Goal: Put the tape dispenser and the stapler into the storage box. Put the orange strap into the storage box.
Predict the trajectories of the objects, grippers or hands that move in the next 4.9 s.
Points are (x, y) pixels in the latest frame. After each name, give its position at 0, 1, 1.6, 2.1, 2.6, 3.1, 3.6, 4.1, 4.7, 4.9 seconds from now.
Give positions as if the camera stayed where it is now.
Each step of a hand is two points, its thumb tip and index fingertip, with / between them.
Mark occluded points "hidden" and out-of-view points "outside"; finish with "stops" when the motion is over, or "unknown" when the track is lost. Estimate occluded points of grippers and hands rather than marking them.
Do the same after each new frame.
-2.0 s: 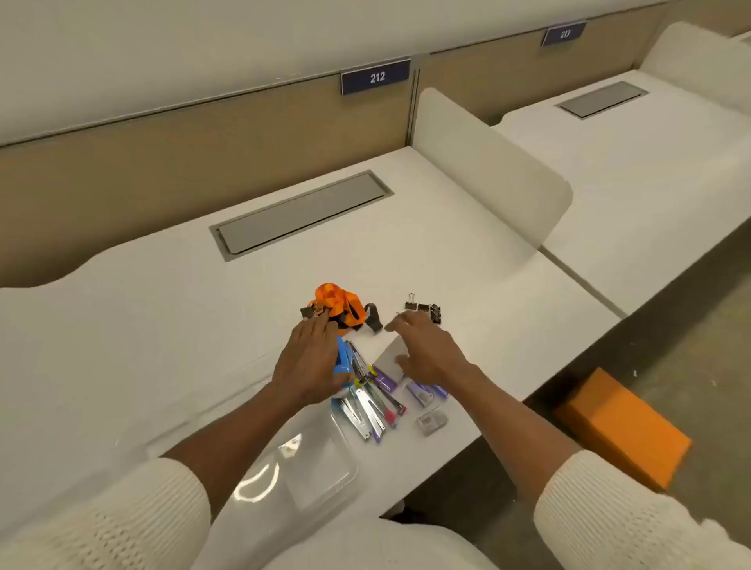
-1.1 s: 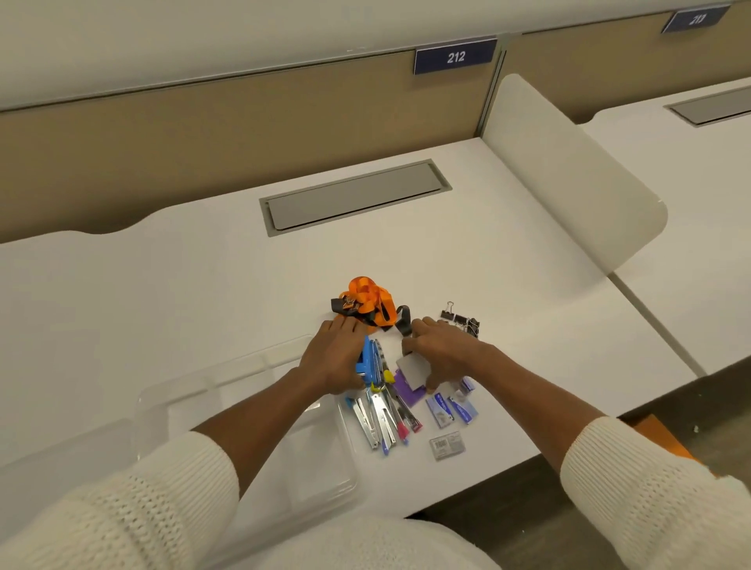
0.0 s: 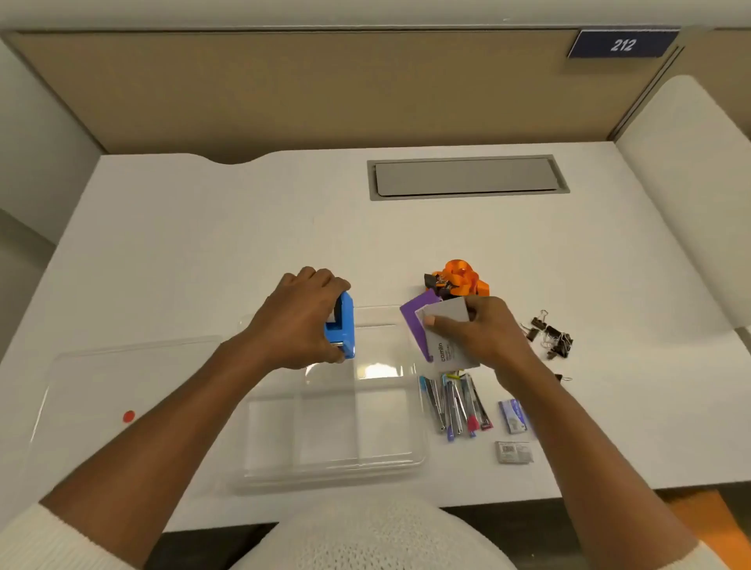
blue tape dispenser: (341, 326) (333, 357) (335, 363) (326, 351) stops
grey and purple cards: (439, 329) (373, 341) (367, 345) (380, 349) stops
orange strap with black clips: (458, 281) (458, 281) (458, 281) (458, 281) (456, 287) (445, 259) (299, 253) (239, 337) (240, 360) (251, 359)
left hand: (352, 352)/(349, 287) (333, 389)/(333, 338) (336, 381)/(335, 338) (415, 299)/(405, 269) (429, 312)/(456, 259) (432, 264)/(434, 240) (287, 275)/(287, 244) (248, 363)/(254, 331) (254, 362)/(258, 338) (263, 373)/(262, 366)
right hand: (427, 318)/(438, 319) (364, 329)/(390, 313) (373, 361)/(381, 337) (453, 300)/(488, 269) (446, 315)/(466, 267) (442, 274)/(453, 251) (300, 272)/(312, 242) (252, 350)/(267, 332) (271, 371)/(271, 362) (272, 376)/(267, 358)

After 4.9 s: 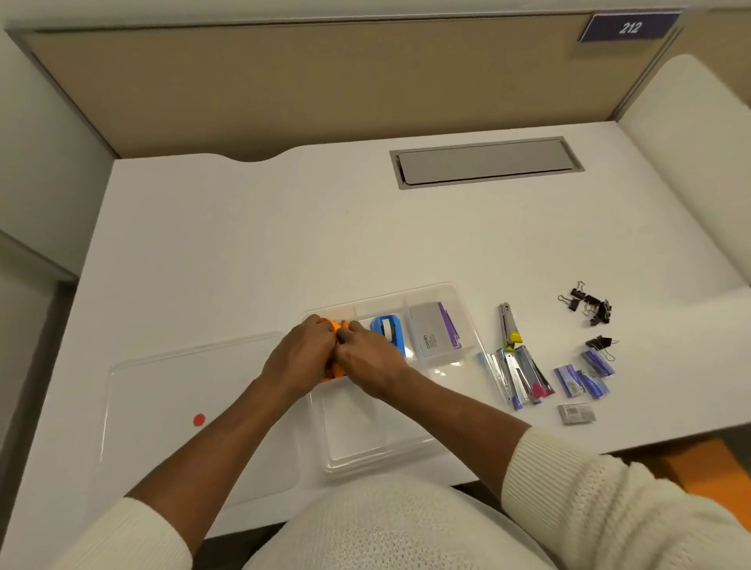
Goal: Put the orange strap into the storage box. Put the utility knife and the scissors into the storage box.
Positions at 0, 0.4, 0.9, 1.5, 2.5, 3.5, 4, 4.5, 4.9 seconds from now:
orange strap with black clips: (336, 347) (351, 349) (335, 346) stops
yellow-tipped metal stapler: (509, 326) (509, 326) (509, 326) (518, 334) (452, 375) (446, 385) stops
bunch of metal staplers: (518, 375) (518, 375) (518, 375) (500, 364) (503, 376) (470, 365) (455, 372) (451, 381) (447, 377)
left hand: (334, 363)/(332, 356) (348, 352)/(342, 342) (508, 319)/(519, 298) (502, 323)/(508, 321) (465, 371)/(442, 367) (451, 385)/(431, 358) (384, 410)/(365, 404) (385, 407)/(375, 423) (388, 407)/(379, 418)
right hand: (342, 365)/(333, 349) (385, 354)/(375, 334) (508, 378)/(540, 350) (492, 375)/(517, 357) (491, 372)/(494, 350) (467, 374)/(476, 345) (451, 380)/(464, 352) (444, 388)/(459, 368) (442, 399)/(444, 370)

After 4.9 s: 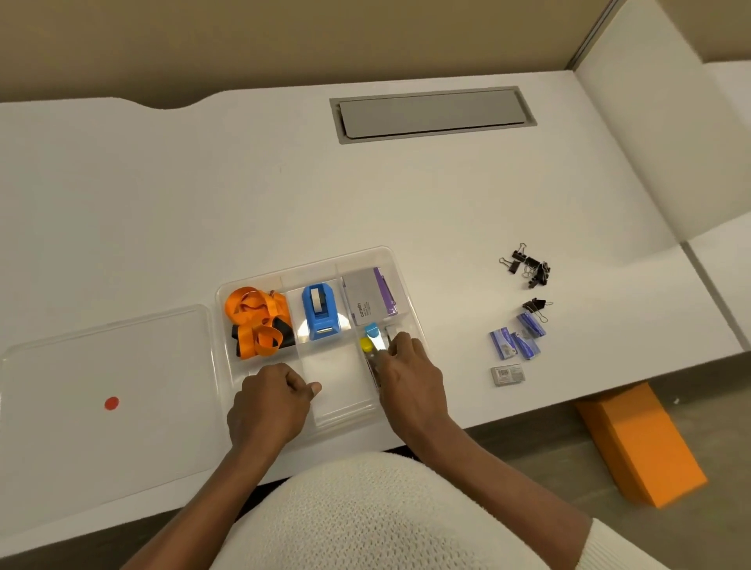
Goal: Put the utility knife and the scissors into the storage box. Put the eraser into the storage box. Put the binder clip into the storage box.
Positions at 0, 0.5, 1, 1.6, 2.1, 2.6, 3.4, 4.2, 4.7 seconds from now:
bunch of metal staplers: (381, 346) (398, 363) stops
small grey staple box: (507, 375) (507, 375) hidden hidden (526, 350) (364, 351) hidden hidden hidden
small purple staple boxes: (524, 336) (524, 336) (524, 336) (526, 335) (549, 344) (420, 352) (350, 390) stops
black binder clip: (513, 266) (513, 266) (513, 266) (513, 266) (513, 266) (513, 266) (513, 266) (513, 266) (529, 267)
left hand: (316, 380)/(304, 392) (361, 358)/(338, 343) (533, 377)/(528, 327) (509, 364)/(518, 332) (529, 354)/(523, 335) (382, 361)/(369, 328) (380, 360)/(374, 329) (507, 275)/(500, 249) (529, 280)/(536, 257)
right hand: (372, 369)/(376, 340) (431, 357)/(434, 343) (532, 363)/(551, 339) (516, 349)/(535, 320) (539, 354)/(557, 335) (422, 365)/(430, 344) (385, 364)/(395, 354) (514, 299)/(564, 269) (537, 282)/(546, 269)

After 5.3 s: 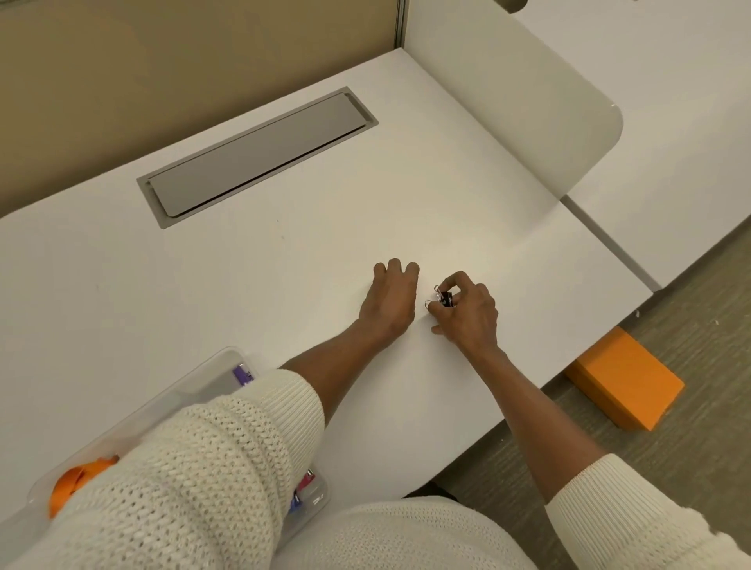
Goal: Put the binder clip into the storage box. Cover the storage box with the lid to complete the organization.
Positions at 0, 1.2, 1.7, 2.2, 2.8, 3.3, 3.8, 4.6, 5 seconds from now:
bunch of black binder clips: (445, 300) (443, 306) (437, 304) (433, 305) (377, 334) (184, 489) outside outside outside
black binder clip: hidden (396, 305) hidden hidden (333, 304) (67, 551) outside outside hidden
left hand: (394, 297)/(405, 284) (386, 313)/(396, 304) (368, 312)/(381, 299) (361, 312)/(373, 298) (341, 316)/(334, 298) (103, 542)/(72, 535) outside outside outside
right hand: (431, 305)/(438, 293) (430, 311)/(441, 304) (426, 310)/(435, 302) (419, 310)/(428, 303) (366, 331)/(369, 320) (170, 502)/(158, 483) outside outside outside

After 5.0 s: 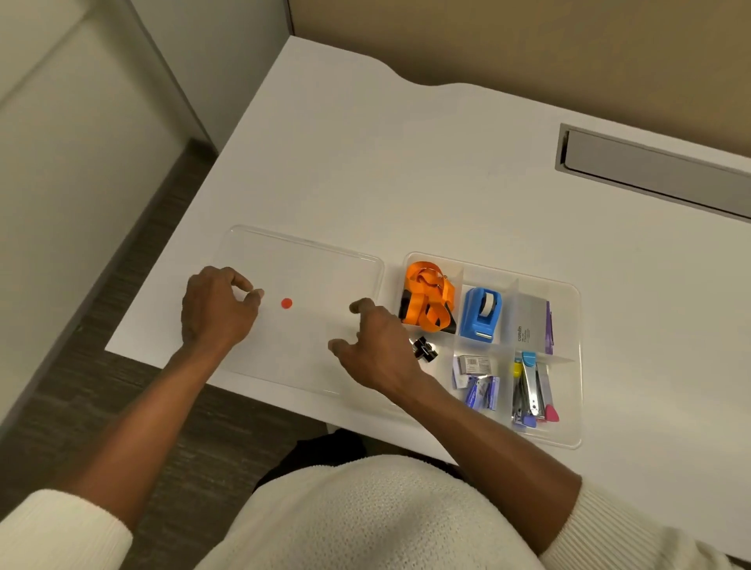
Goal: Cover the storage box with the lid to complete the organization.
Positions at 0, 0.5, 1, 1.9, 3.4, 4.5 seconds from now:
clear plastic lid with red dot: (286, 303) (284, 303) (286, 283) (484, 345) stops
left hand: (262, 292)/(245, 291) (251, 293)/(209, 281) (237, 259)/(198, 264) (424, 343)/(398, 320) (456, 349)/(422, 279) (459, 413)/(443, 288)
right hand: (330, 341)/(354, 306) (306, 343)/(346, 301) (321, 294)/(374, 255) (526, 370)/(578, 343) (534, 368)/(567, 331) (507, 362)/(557, 324)

